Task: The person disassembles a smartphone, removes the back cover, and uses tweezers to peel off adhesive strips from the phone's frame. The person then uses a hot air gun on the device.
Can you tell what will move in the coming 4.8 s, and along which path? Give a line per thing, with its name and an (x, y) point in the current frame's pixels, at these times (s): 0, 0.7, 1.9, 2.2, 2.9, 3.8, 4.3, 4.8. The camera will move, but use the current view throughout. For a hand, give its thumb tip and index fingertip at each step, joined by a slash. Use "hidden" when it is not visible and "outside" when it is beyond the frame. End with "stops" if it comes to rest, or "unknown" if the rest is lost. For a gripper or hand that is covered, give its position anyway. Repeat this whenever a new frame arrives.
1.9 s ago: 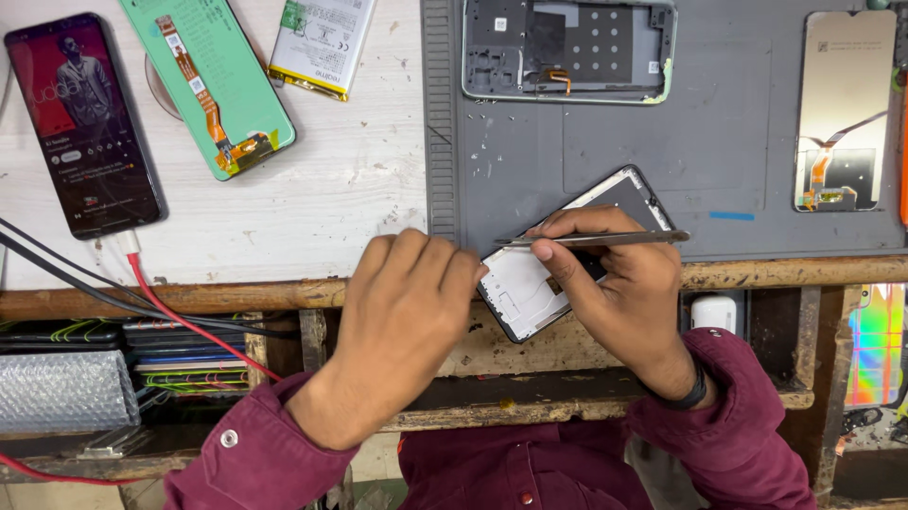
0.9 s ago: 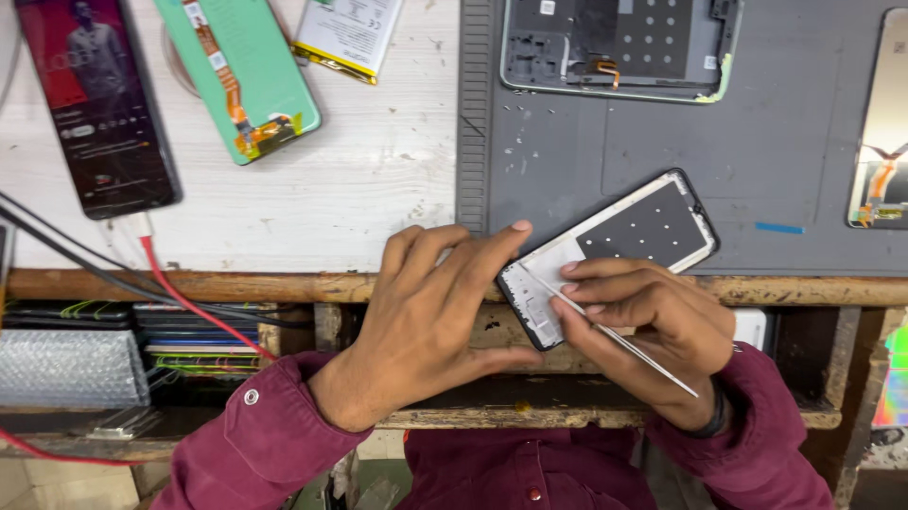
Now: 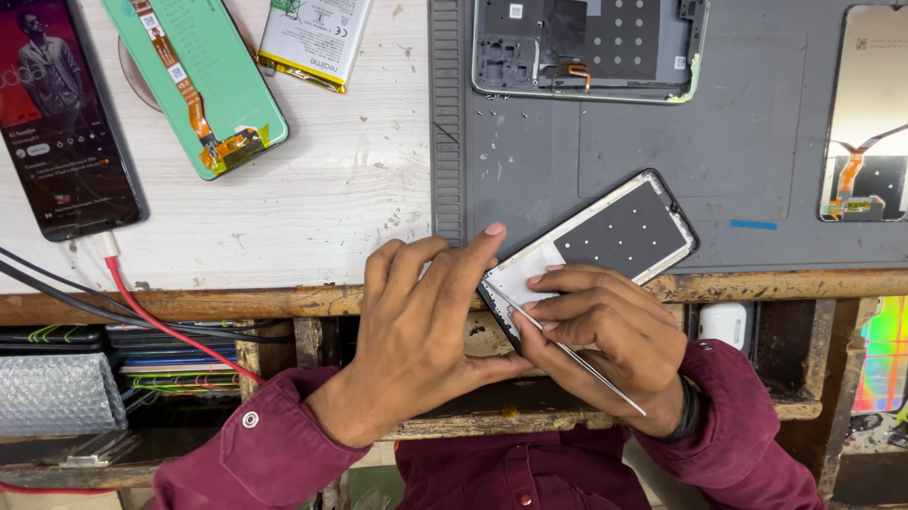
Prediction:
silver and black phone midframe: (589, 259) (591, 260) (544, 286) (542, 281) (529, 278) (530, 276) (522, 276) (518, 278)
metal tweezers: (567, 350) (593, 366) (642, 301) (639, 295) (608, 276) (628, 278) (579, 272) (564, 274)
left hand: (541, 368)/(486, 232) (545, 367)/(493, 239) (462, 335)/(466, 273) (456, 331)/(467, 273) (447, 332)/(459, 273) (449, 329)/(458, 271) (443, 316)/(450, 272) (438, 332)/(446, 274)
right hand: (519, 316)/(568, 331) (522, 307)/(557, 328) (590, 278)/(625, 282) (593, 280)/(631, 287) (597, 280)/(602, 264) (579, 264)/(619, 268) (534, 260)/(577, 268) (543, 272)/(550, 261)

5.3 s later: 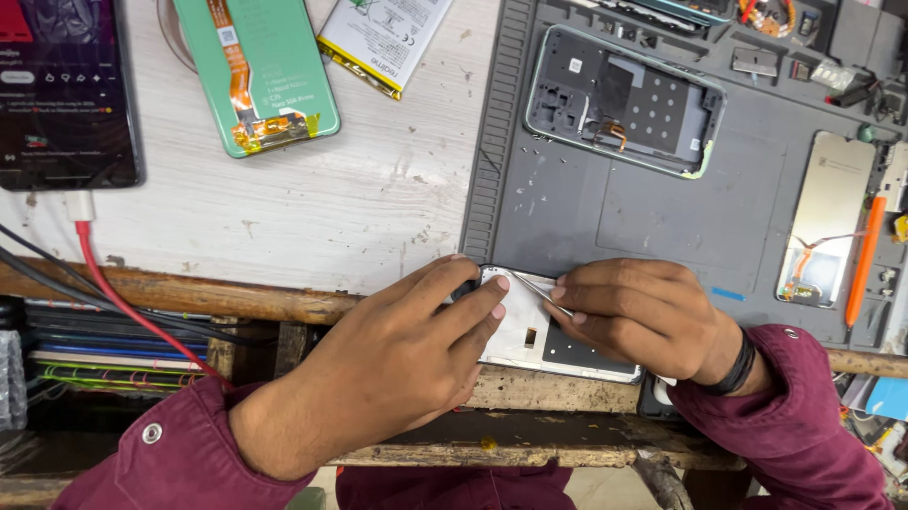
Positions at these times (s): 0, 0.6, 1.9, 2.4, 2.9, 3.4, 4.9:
silver and black phone midframe: (555, 323) (565, 332) (636, 337) (528, 312) (530, 315) (571, 296) (565, 284)
metal tweezers: (589, 326) (604, 320) (791, 251) (757, 257) (711, 292) (561, 356) (547, 350)
left hand: (462, 378)/(485, 312) (497, 287)/(511, 267) (574, 346)/(590, 276) (520, 428)/(530, 394) (482, 388)/(460, 277) (485, 382)/(478, 231) (495, 374)/(484, 227)
right hand: (560, 310)/(594, 315) (560, 294)/(600, 308) (766, 209)/(798, 214) (719, 227)/(756, 219) (669, 259)/(699, 257) (518, 330)/(545, 332) (502, 328)/(535, 330)

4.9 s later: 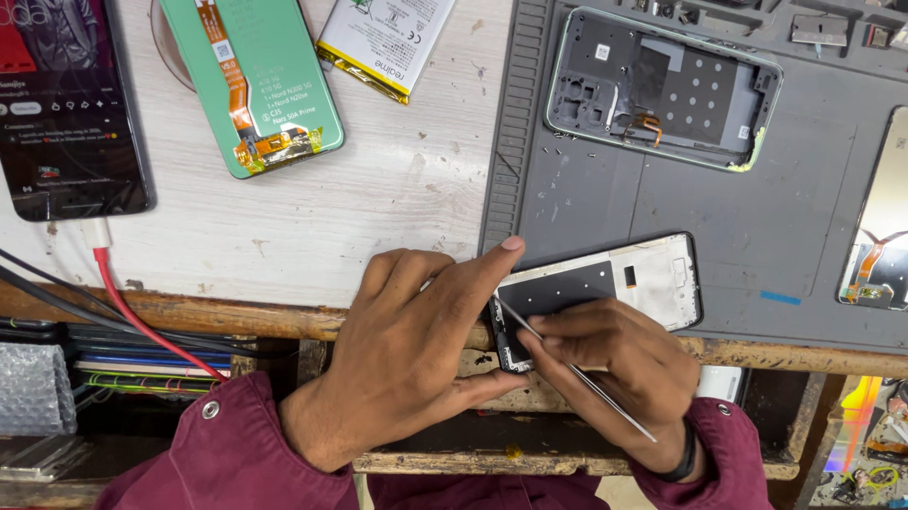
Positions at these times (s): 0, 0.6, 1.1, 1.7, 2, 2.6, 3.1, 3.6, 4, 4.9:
silver and black phone midframe: (596, 302) (597, 295) (601, 296) (603, 290) (606, 292) (612, 288) (610, 280) (610, 278) (610, 286) (595, 293)
metal tweezers: (576, 368) (569, 395) (568, 376) (553, 390) (571, 379) (601, 371) (593, 373) (585, 381) (612, 369) (700, 344)
left hand: (520, 392)/(503, 244) (524, 394)/(505, 247) (528, 396)/(507, 250) (522, 390)/(512, 244) (528, 392)/(510, 249) (536, 392)/(513, 245) (541, 388)/(519, 251) (536, 393)/(517, 251) (539, 389)/(517, 252) (531, 388)/(537, 301)
right hand: (527, 343)/(563, 347) (519, 351)/(556, 366) (523, 333)/(561, 356) (507, 348)/(545, 361) (526, 333)/(565, 354) (564, 305)/(599, 340) (552, 318)/(590, 346) (542, 320)/(583, 350) (560, 312)/(598, 345) (637, 289)/(676, 319)

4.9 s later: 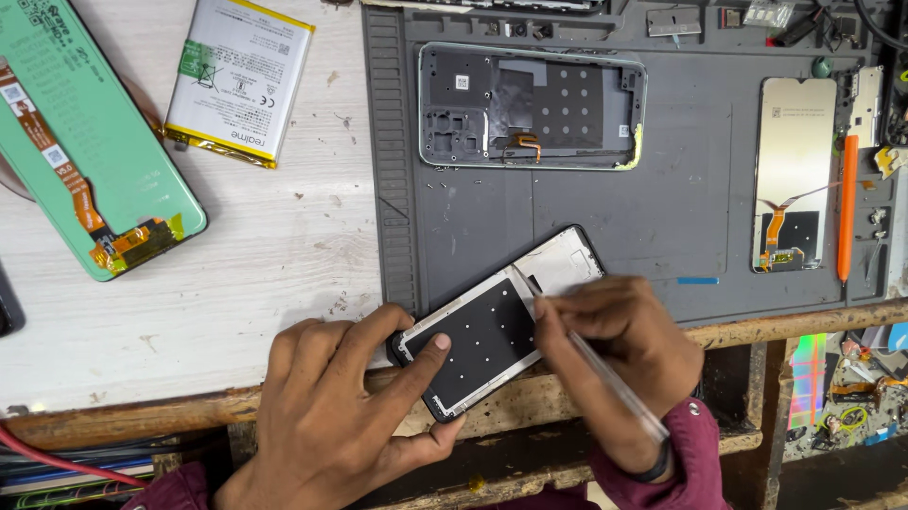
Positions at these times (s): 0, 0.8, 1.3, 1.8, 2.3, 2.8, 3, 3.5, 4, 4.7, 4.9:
metal tweezers: (592, 357) (605, 341) (605, 349) (604, 334) (626, 326) (624, 325) (625, 326) (631, 322) (631, 335) (601, 347) (622, 336)
right hand: (529, 313)/(567, 336) (533, 302)/(566, 330) (556, 303)/(588, 327) (573, 283)/(603, 307) (584, 281)/(610, 299) (578, 282)/(608, 302) (580, 282)/(608, 301) (584, 278)/(608, 296) (588, 273)/(611, 296) (575, 277)/(604, 303) (586, 269)/(613, 296)

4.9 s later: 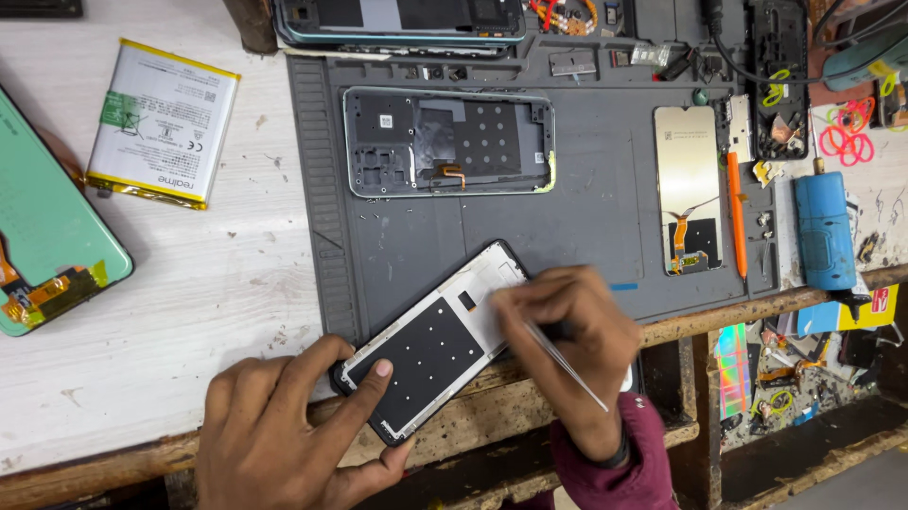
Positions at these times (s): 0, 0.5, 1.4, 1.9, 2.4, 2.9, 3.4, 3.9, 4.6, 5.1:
silver and black phone midframe: (433, 343) (434, 344) (436, 343) (434, 343) (437, 346) (445, 346) (443, 343) (446, 340) stops
metal tweezers: (549, 347) (561, 334) (585, 239) (568, 255) (560, 246) (440, 347) (595, 239) (635, 303) (633, 364) (612, 454)
left hand: (409, 452)/(378, 373) (407, 455)/(377, 374) (405, 454)/(378, 373) (402, 456)/(374, 376) (394, 460)/(369, 379) (399, 461)/(359, 385) (400, 459)/(370, 376) (409, 452)/(375, 370) (413, 456)/(383, 367) (434, 483)/(400, 408)
right hand: (510, 290)/(537, 311) (524, 286)/(546, 302) (524, 250)/(537, 240) (504, 255)/(518, 246) (476, 263)/(488, 251) (384, 346)/(386, 334) (534, 249)/(549, 240) (574, 298)/(587, 290) (580, 322)/(604, 325) (527, 437)/(548, 421)

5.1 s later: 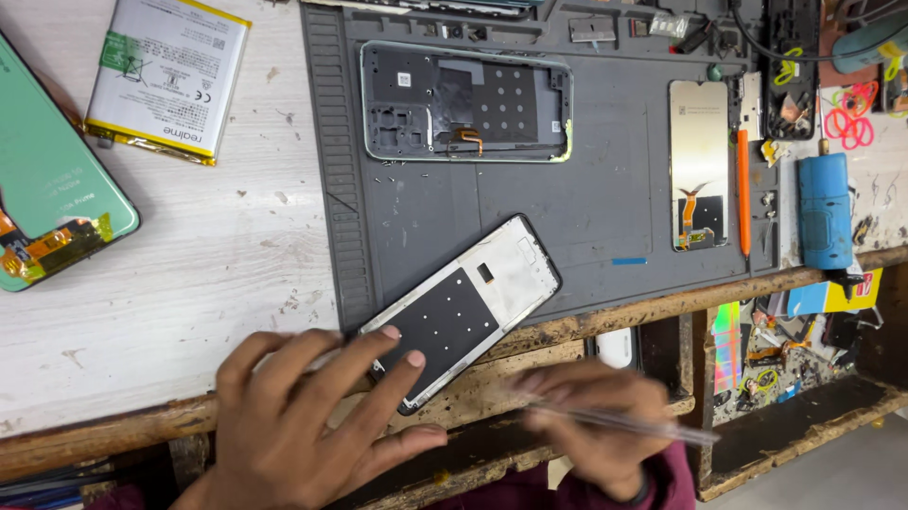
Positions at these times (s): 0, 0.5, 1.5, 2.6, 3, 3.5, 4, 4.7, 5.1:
silver and black phone midframe: (455, 313) (453, 315) (453, 310) (451, 310) (452, 311) (453, 313) (448, 315) (431, 320) (419, 319)
metal tweezers: (617, 419) (692, 371) (606, 358) (593, 339) (589, 331) (593, 337) (582, 291) (601, 292) (586, 271)
left hand: (440, 448)/(408, 373) (427, 496)/(418, 471) (427, 406)/(444, 362) (430, 402)/(444, 358) (427, 403)/(443, 357) (423, 404)/(440, 357) (422, 410)/(439, 358) (387, 428)/(400, 365) (371, 428)/(384, 367)
right hand: (533, 404)/(553, 389) (624, 346)/(647, 352) (576, 308)/(598, 334) (560, 285)/(582, 312) (554, 278)/(576, 303) (546, 267)/(568, 288) (545, 264)/(570, 277) (552, 275)/(588, 282) (529, 273)/(556, 272)

